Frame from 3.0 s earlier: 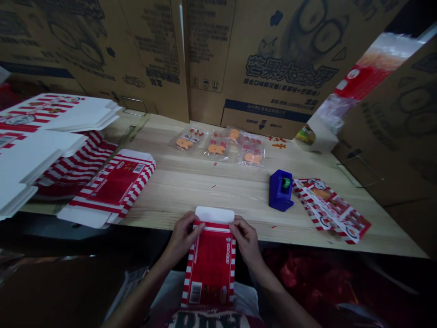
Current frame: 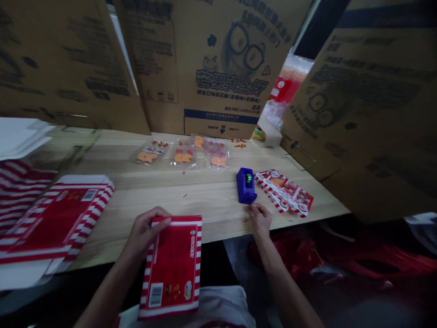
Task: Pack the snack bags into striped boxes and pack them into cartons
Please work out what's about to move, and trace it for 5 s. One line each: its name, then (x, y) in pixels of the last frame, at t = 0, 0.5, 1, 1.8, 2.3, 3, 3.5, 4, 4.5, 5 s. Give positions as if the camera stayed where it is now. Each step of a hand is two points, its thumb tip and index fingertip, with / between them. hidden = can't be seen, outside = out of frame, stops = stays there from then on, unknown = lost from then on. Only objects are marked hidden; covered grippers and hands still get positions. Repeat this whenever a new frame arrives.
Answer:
red and white striped box: (173, 264) (168, 269) (177, 267) (202, 223) (293, 189) stops
red and white striped box: (58, 221) (58, 221) (58, 221) (58, 221) (53, 219) (131, 199) (172, 232) (172, 261) (172, 266) (171, 270)
left hand: (173, 219)/(170, 222) (191, 227)/(190, 225) (196, 237)/(196, 233) (155, 229)/(152, 207) (94, 219)/(63, 204) (149, 232)/(121, 189) (167, 232)/(166, 230) (165, 228)/(164, 211) (164, 223)/(165, 223) (165, 233)/(167, 234)
right hand: (251, 202)/(248, 206) (191, 234)/(203, 231) (204, 240)/(194, 239) (223, 211)/(220, 208) unknown

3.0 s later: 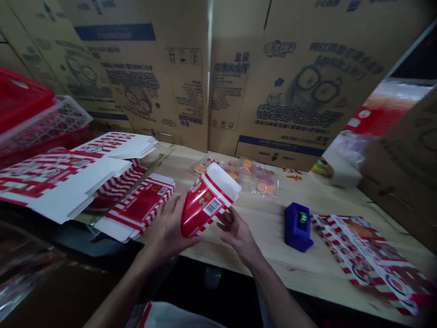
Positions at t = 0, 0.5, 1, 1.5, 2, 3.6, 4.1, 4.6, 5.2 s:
red and white striped box: (205, 203) (223, 243) (215, 270) (213, 275) (212, 278) (223, 283) (221, 278) (204, 270) (194, 286)
left hand: (197, 235)/(189, 192) (212, 243)/(210, 241) (209, 238)/(210, 222) (208, 234)/(208, 234) (207, 243)/(208, 245) (207, 248)/(209, 246) (206, 241)/(207, 240) (219, 223)/(217, 227) (224, 240)/(219, 243)
right hand: (220, 235)/(223, 207) (235, 234)/(234, 230) (241, 250)/(246, 232) (238, 243)/(236, 237) (237, 252)/(232, 250) (311, 231)/(305, 237) (309, 246)/(304, 247) (306, 253)/(301, 256) (221, 255)/(229, 250)

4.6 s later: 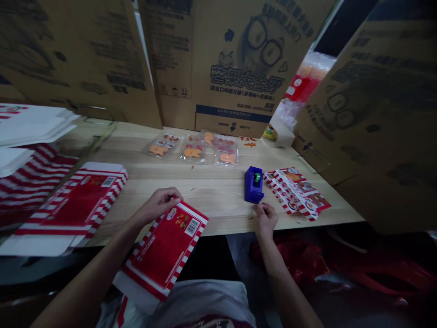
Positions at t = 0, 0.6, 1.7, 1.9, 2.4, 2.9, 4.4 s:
red and white striped box: (166, 251) (162, 267) (166, 226) (170, 223) (149, 219) (158, 219) (190, 254)
clear snack bag: (227, 152) (227, 152) (211, 168) (208, 171) (210, 205) (208, 203) hidden
left hand: (182, 200)/(182, 204) (190, 214)/(186, 218) (162, 256)/(174, 209) (166, 251)/(182, 205) (163, 229)/(152, 199) (174, 235)/(169, 199) (178, 236)/(172, 212)
right hand: (258, 203)/(256, 206) (191, 227)/(198, 221) unknown

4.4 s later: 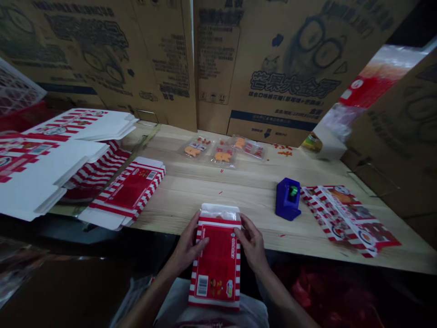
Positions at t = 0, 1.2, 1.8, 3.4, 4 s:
red and white striped box: (217, 258) (213, 273) (214, 270) (216, 275) (222, 277)
left hand: (207, 237)/(202, 212) (202, 232)/(204, 235) (204, 229)/(202, 235) (214, 235)/(210, 232) (223, 240)/(220, 235)
right hand: (236, 228)/(238, 217) (226, 235)/(225, 237) (227, 229)/(229, 234) unknown

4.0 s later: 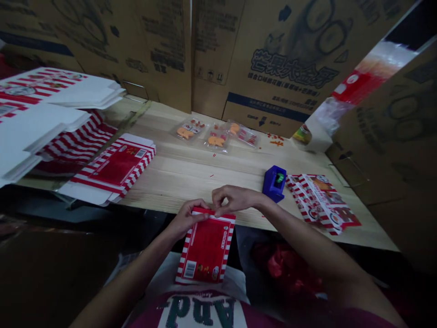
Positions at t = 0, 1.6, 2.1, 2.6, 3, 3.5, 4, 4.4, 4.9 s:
red and white striped box: (208, 246) hidden (344, 201) stops
red and white striped box: (113, 169) (116, 166) (119, 167) (154, 154) (204, 192) (201, 224) (201, 233) (201, 235) (201, 238)
left hand: (211, 216)/(208, 212) (151, 166)/(138, 150) (139, 173)/(113, 154) (154, 180)/(128, 136) (196, 205)/(182, 174) (191, 196)/(191, 182) (196, 198)/(196, 191) (197, 195)/(197, 191) (197, 202)/(196, 203)

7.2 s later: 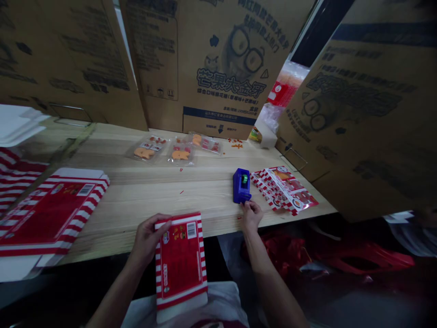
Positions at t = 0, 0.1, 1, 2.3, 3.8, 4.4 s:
red and white striped box: (180, 262) (171, 258) (151, 279) (154, 236) (151, 225) (150, 228)
clear snack bag: (181, 151) (181, 151) (181, 151) (178, 148) (196, 209) (181, 209)
left hand: (171, 222)/(169, 219) (169, 214)/(166, 211) (180, 234)/(180, 230) (163, 259)/(171, 215) (171, 243)/(167, 203) (171, 240)/(165, 203)
right hand: (247, 200)/(245, 204) (247, 202)/(244, 206) (182, 244)/(178, 232) (160, 157)/(161, 154) (199, 190)/(192, 188) (182, 210)/(182, 202)

